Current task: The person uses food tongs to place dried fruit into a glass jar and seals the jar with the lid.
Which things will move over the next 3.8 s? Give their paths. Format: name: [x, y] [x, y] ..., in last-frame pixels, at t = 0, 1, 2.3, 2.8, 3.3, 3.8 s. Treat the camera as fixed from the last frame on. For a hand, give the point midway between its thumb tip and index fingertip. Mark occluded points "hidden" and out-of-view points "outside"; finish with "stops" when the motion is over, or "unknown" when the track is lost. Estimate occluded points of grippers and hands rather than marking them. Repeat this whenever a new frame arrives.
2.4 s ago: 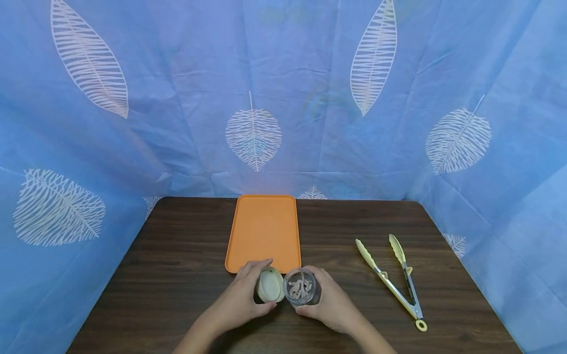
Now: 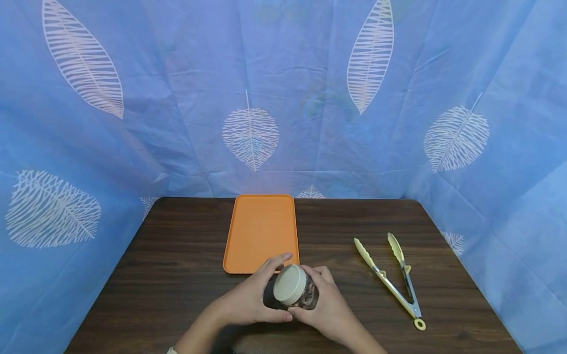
glass jar of dried fruit: [302, 291] [304, 292] [303, 291] [299, 294] [298, 300] [297, 302]
left hand: [299, 282] [296, 286] [297, 287] [297, 287] [300, 291] [299, 294]

